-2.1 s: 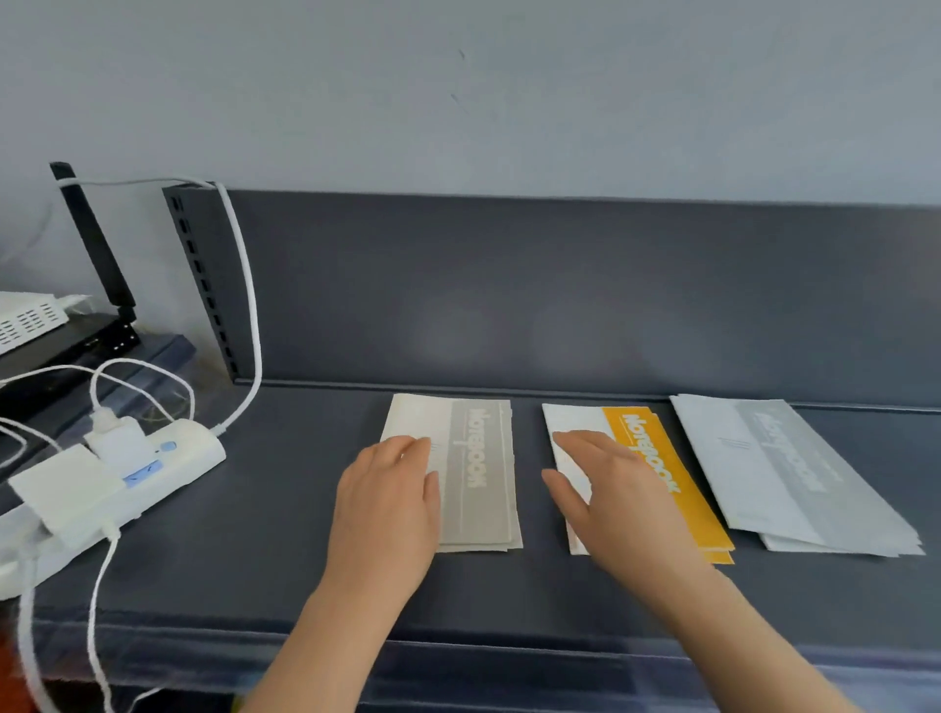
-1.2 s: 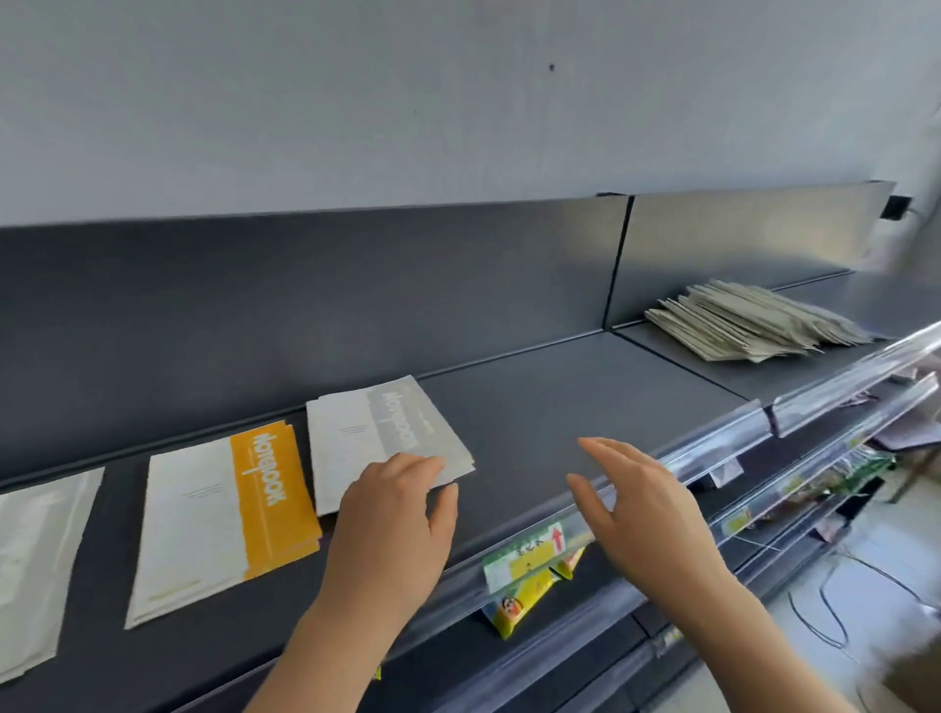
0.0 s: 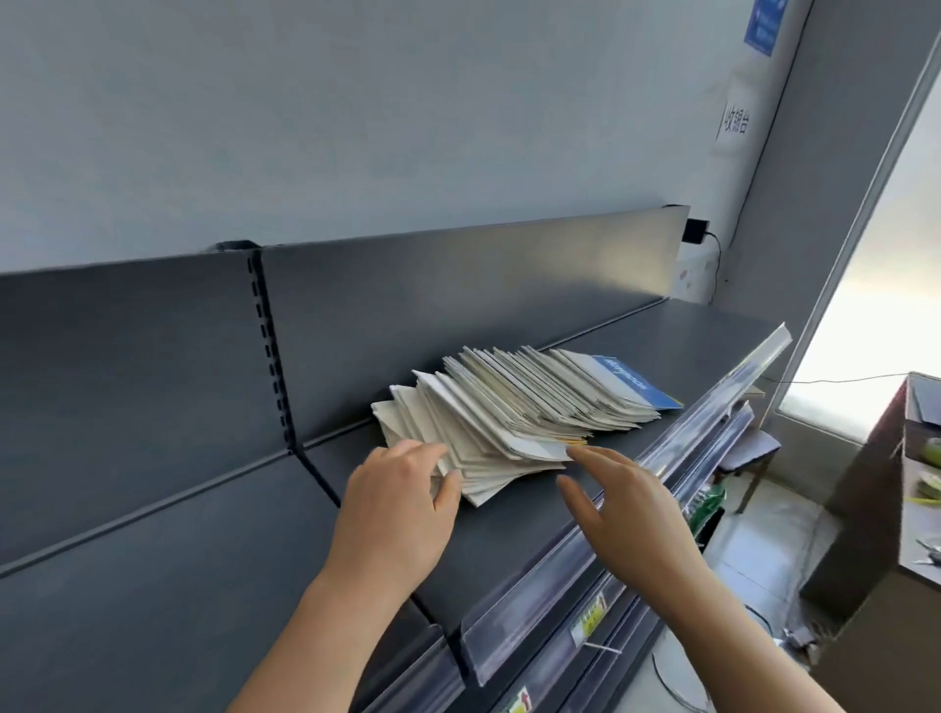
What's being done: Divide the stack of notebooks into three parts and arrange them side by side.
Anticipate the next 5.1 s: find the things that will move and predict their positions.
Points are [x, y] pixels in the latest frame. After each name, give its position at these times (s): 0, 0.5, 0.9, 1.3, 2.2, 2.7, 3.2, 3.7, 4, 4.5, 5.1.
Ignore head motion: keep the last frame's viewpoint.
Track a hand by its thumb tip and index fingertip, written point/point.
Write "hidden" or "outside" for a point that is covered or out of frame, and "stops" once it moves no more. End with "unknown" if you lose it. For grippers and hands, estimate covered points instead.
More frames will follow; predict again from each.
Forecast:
blue-striped notebook: [620, 381] [620, 381] [590, 381] [597, 380] [590, 385] [578, 357] [519, 378] [237, 641] outside hidden hidden
yellow-striped notebook: hidden hidden [640, 364] [637, 373] [636, 367] [628, 323] [601, 333] [440, 537] hidden hidden hidden
left hand: [456, 459]/[448, 452] [573, 374]/[565, 371] [601, 367]/[591, 389] [578, 366]/[575, 369] [569, 373]/[559, 373] [574, 359]/[565, 352] [512, 414]/[516, 385] outside unknown
right hand: [559, 473]/[561, 442] [649, 386]/[644, 386] [638, 396]/[617, 388] [653, 390]/[651, 404] [641, 391]/[620, 394] [626, 372]/[610, 366] [558, 382]/[550, 365] [343, 588]/[329, 563] outside unknown

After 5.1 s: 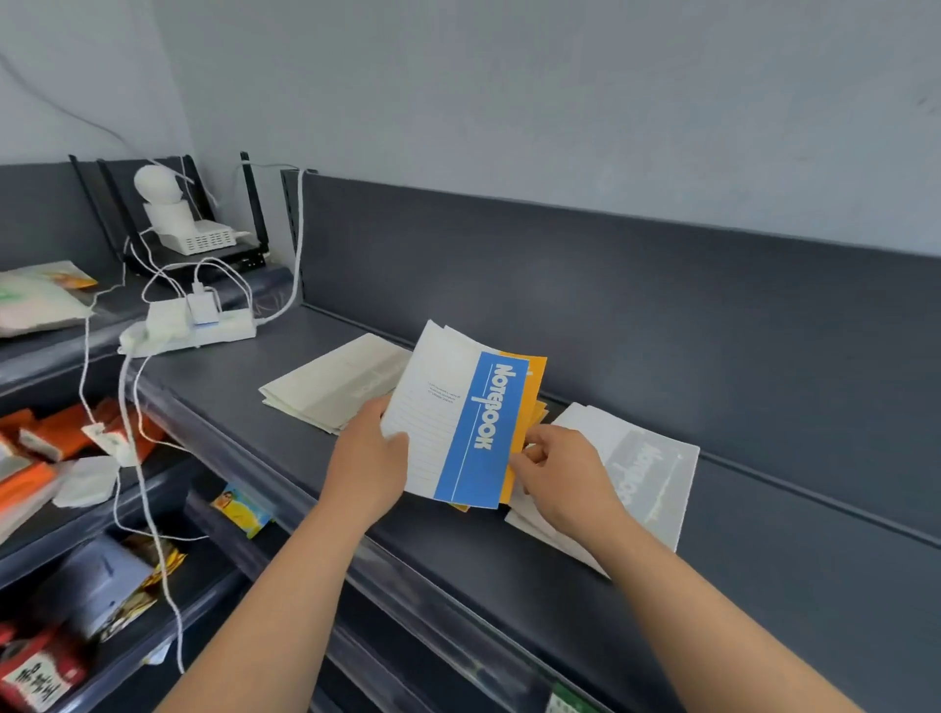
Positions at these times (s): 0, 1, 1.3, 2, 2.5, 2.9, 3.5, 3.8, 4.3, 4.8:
blue-striped notebook: [453, 419] [502, 393] [636, 428] [830, 599] [851, 589] stops
yellow-striped notebook: [525, 412] [464, 434] stops
left hand: [393, 426]/[409, 404] [444, 382]/[455, 376] [558, 412]/[573, 399] [768, 579]/[741, 565] [849, 604]/[823, 555] outside unknown
right hand: [515, 449]/[515, 462] [585, 462]/[608, 434] [693, 481]/[705, 452] [931, 652]/outside outside outside unknown

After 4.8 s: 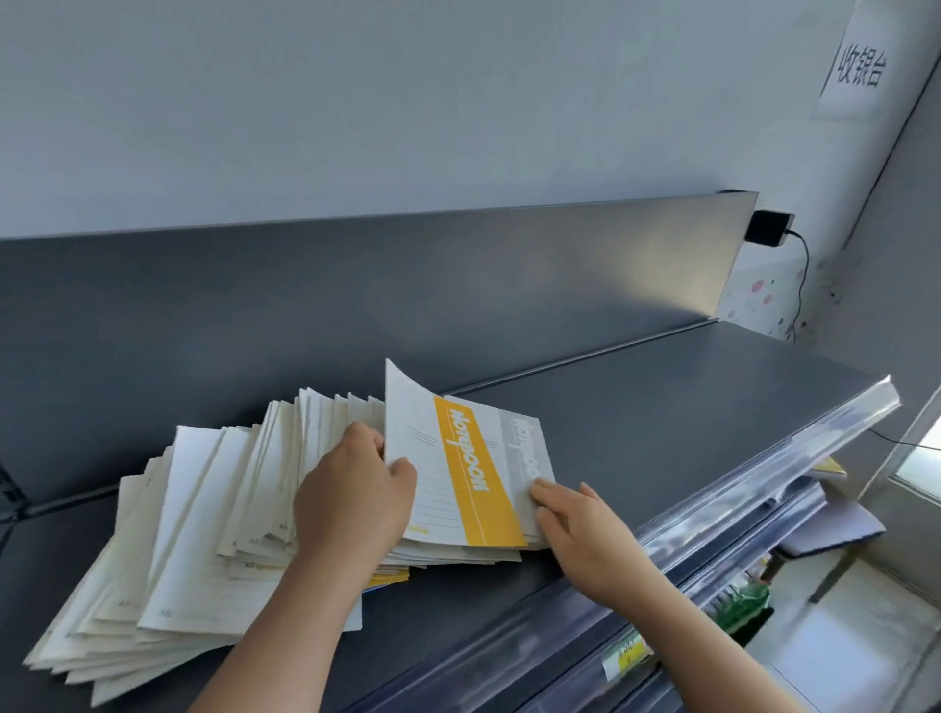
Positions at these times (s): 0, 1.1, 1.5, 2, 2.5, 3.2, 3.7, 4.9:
yellow-striped notebook: [445, 463] [412, 467] [383, 442] [251, 469] outside hidden hidden hidden
pair of grey-striped notebooks: [522, 456] [473, 470] [460, 449] [372, 410] [9, 525] outside outside hidden
left hand: [392, 449]/[382, 451] [364, 470]/[355, 455] [336, 468]/[322, 443] [194, 525]/[197, 484] outside unknown
right hand: [547, 501]/[535, 522] [526, 503]/[488, 492] [515, 498]/[488, 517] [395, 467]/[380, 442] outside unknown

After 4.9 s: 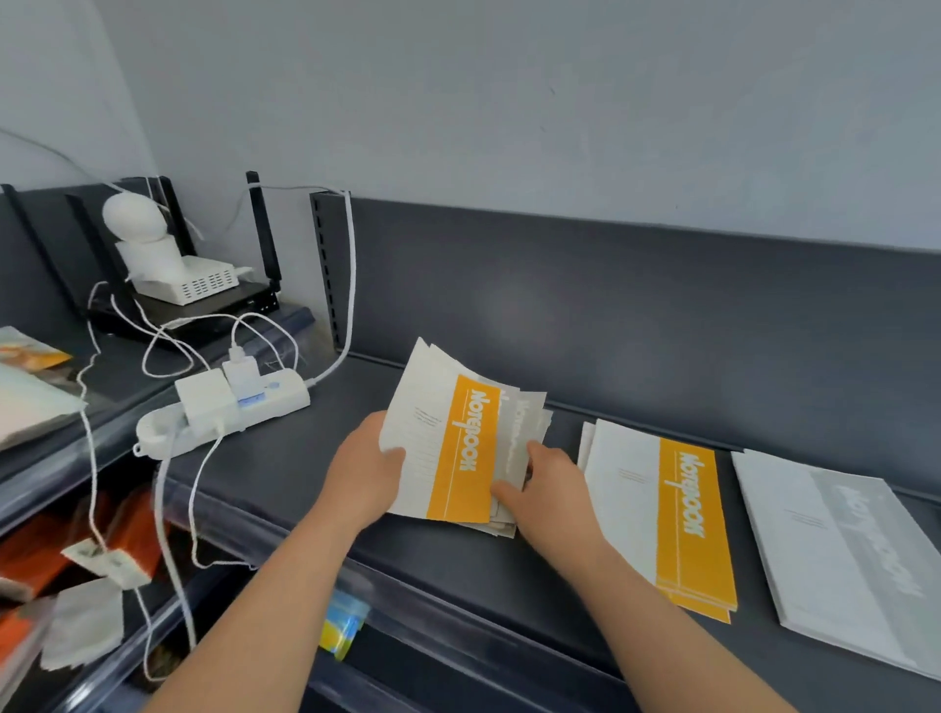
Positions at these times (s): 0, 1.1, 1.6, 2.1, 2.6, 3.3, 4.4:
yellow-striped notebook: [441, 437] [632, 504] [637, 494] stops
pair of grey-striped notebooks: [510, 441] [457, 435] stops
left hand: [394, 442]/[409, 416] [587, 485]/[592, 462] [647, 483]/[639, 452] outside outside unknown
right hand: [491, 476]/[509, 464] [696, 523]/[697, 522] [743, 541]/[743, 523] outside unknown

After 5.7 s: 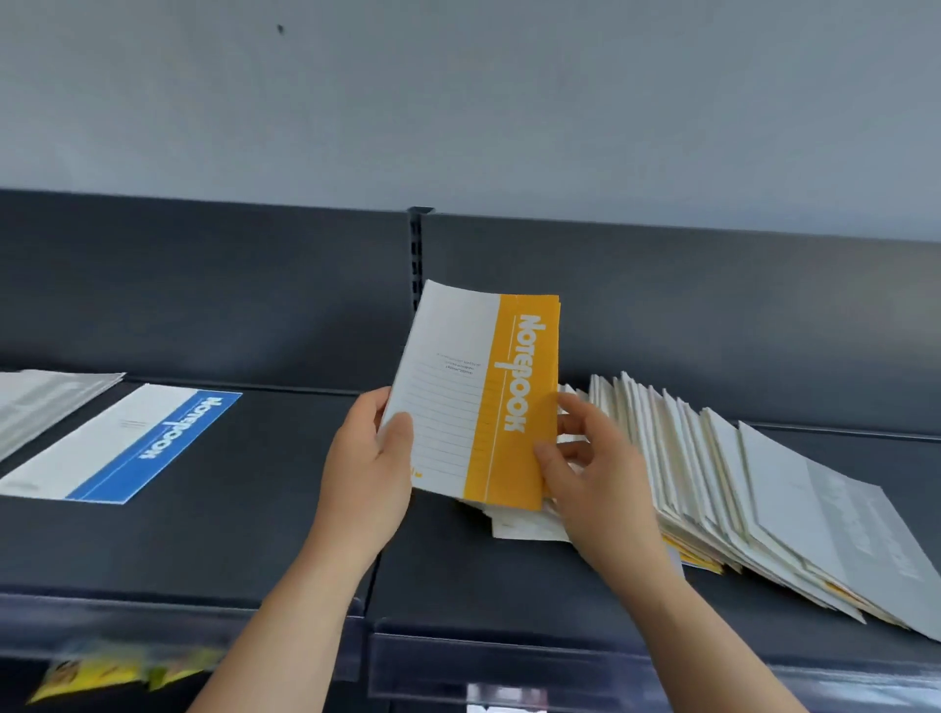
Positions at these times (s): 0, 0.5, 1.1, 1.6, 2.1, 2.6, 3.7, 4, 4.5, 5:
pair of yellow-striped notebooks: [475, 397] [281, 436] [282, 455] stops
pair of grey-striped notebooks: [838, 522] [838, 522] [838, 522] [838, 522] [838, 522] [771, 508] [728, 498] [724, 484] [616, 431] [307, 445]
left hand: [401, 410]/[418, 388] [222, 446]/[231, 427] [229, 459]/[222, 445] [272, 407]/[282, 386] [597, 430]/[598, 428] [765, 474]/[732, 486] [735, 476]/[709, 449] [722, 468]/[710, 434] [607, 431]/[624, 416] [189, 499]/[222, 447]
right hand: [540, 431]/[549, 388] [323, 458]/[318, 446] [310, 465]/[326, 453] [386, 447]/[396, 442] [753, 482]/[750, 460] [853, 569]/[845, 575] [866, 589]/[806, 571] [879, 579]/[827, 570] [705, 482]/[731, 422] [351, 478]/[360, 415]

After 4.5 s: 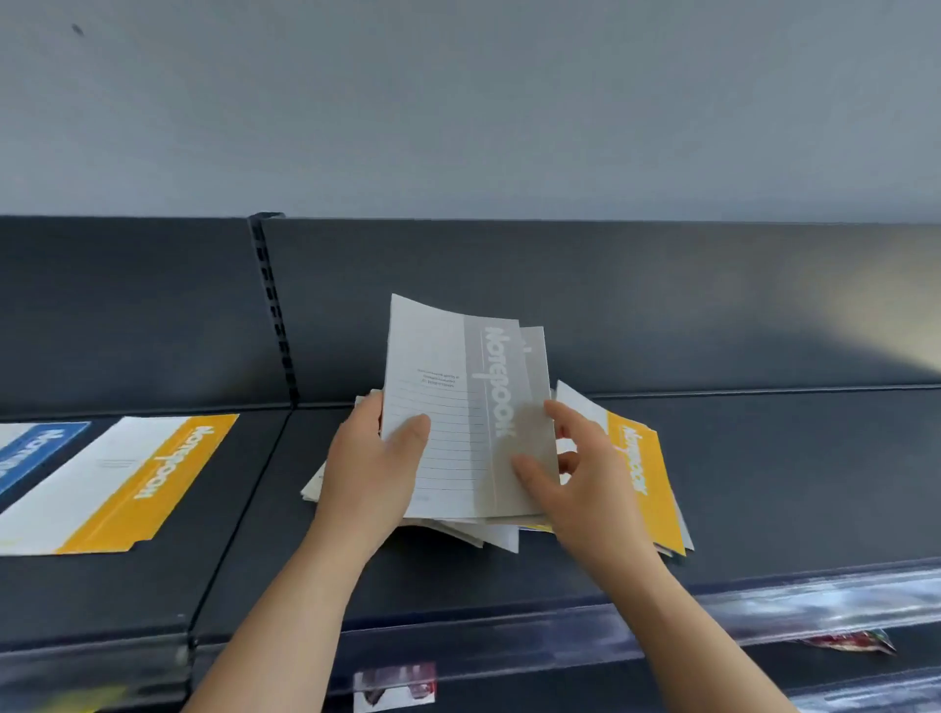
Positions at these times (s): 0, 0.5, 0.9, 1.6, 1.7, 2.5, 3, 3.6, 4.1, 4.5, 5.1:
pair of grey-striped notebooks: [468, 415] [147, 463] outside outside outside outside outside outside outside hidden hidden
left hand: [421, 414]/[434, 398] outside outside outside outside outside outside outside outside outside [250, 455]/[287, 431]
right hand: [516, 450]/[542, 393] [148, 491]/[159, 425] outside outside outside outside outside outside outside outside [331, 518]/[379, 483]

